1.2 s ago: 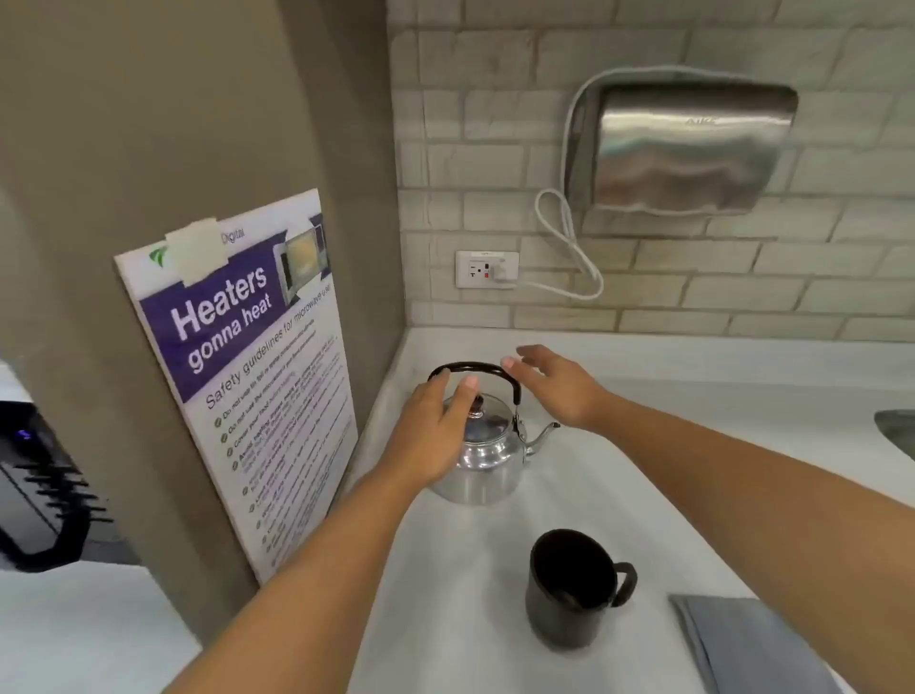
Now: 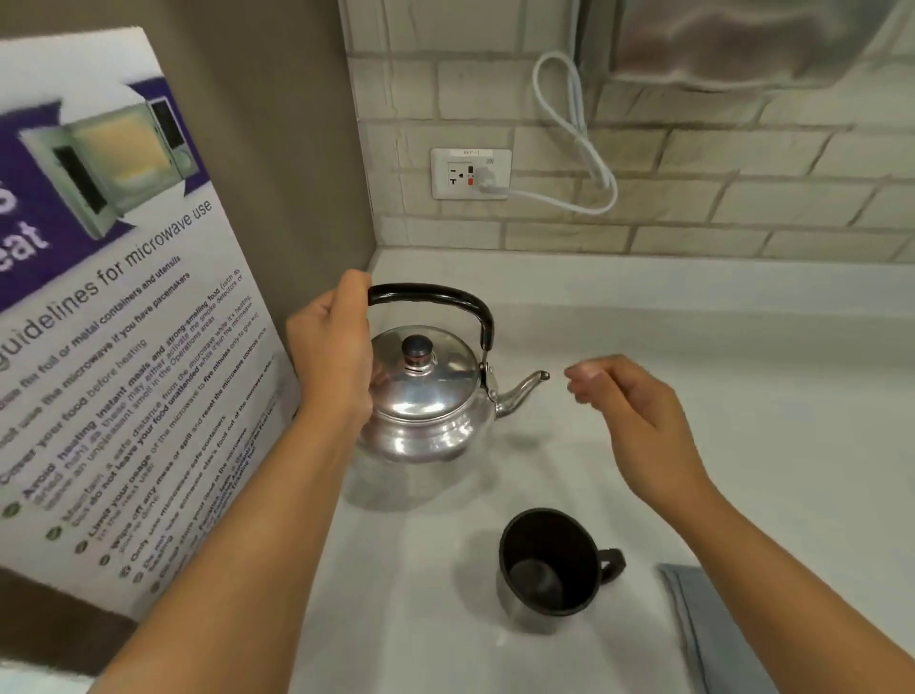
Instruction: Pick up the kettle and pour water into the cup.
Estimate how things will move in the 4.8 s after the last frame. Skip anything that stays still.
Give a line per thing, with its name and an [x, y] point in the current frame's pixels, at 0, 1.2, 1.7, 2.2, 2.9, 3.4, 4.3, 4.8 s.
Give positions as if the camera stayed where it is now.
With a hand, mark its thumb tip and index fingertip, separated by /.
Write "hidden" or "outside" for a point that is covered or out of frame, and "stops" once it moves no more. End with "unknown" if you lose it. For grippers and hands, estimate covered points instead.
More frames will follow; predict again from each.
silver kettle with black handle: [423, 401] [419, 618] [422, 610] [410, 612] [396, 593] [413, 607] [423, 554] [453, 374]
left hand: [366, 280]/[348, 319] [408, 390]/[377, 481] [480, 387]/[430, 445] [525, 352]/[460, 428] [543, 335]/[473, 395] [525, 357]/[461, 420] [374, 337]/[329, 399] [412, 268]/[396, 291]
right hand: [585, 370]/[562, 381] [654, 533]/[650, 582] [657, 534]/[653, 590] [658, 537]/[642, 587] [661, 536]/[661, 593] [660, 538]/[654, 594] [641, 516]/[650, 575] [510, 283]/[512, 315]

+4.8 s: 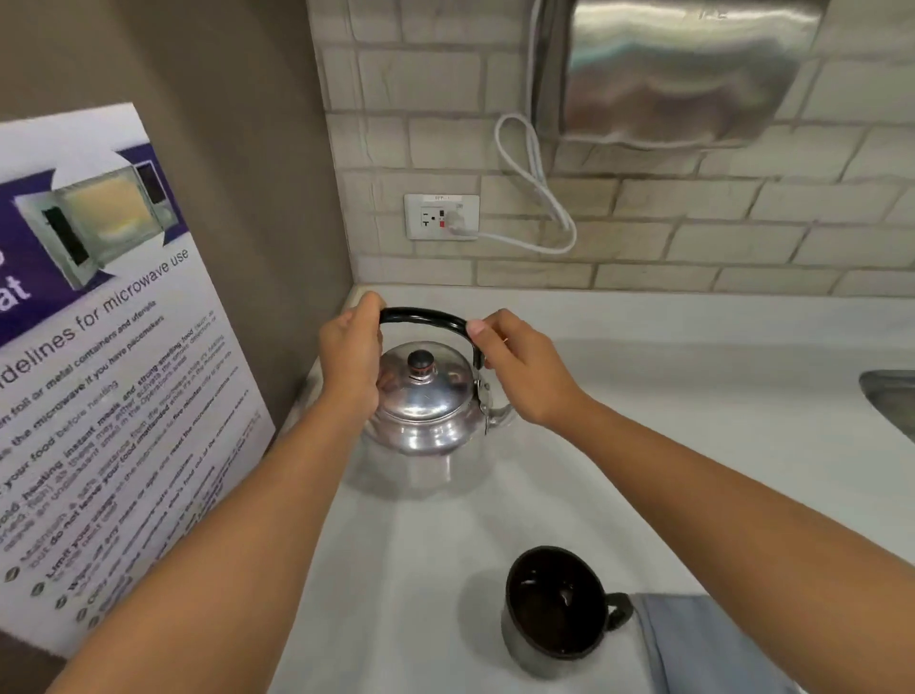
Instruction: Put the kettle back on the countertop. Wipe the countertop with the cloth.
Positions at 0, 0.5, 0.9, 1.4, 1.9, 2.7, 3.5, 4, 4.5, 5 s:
folded gray cloth: [711, 651] [711, 651] [711, 651] [711, 651] [711, 651] [560, 479] [742, 613] [631, 510] [529, 487] [408, 537]
left hand: [382, 306]/[367, 328] [385, 321]/[371, 345] [390, 313]/[381, 347] [401, 331]/[379, 363] [441, 489]/[433, 471] [450, 568]/[440, 521] [452, 571]/[441, 524] [450, 570]/[441, 520] [502, 479]/[510, 452] [452, 551]/[441, 498]
right hand: [473, 320]/[476, 349] [447, 340]/[459, 364] [448, 329]/[463, 359] [444, 340]/[451, 355] [662, 512]/[644, 501] [539, 499]/[529, 455] [712, 637]/[715, 570] [607, 532]/[600, 481] [563, 498]/[555, 448] [631, 618]/[625, 544]

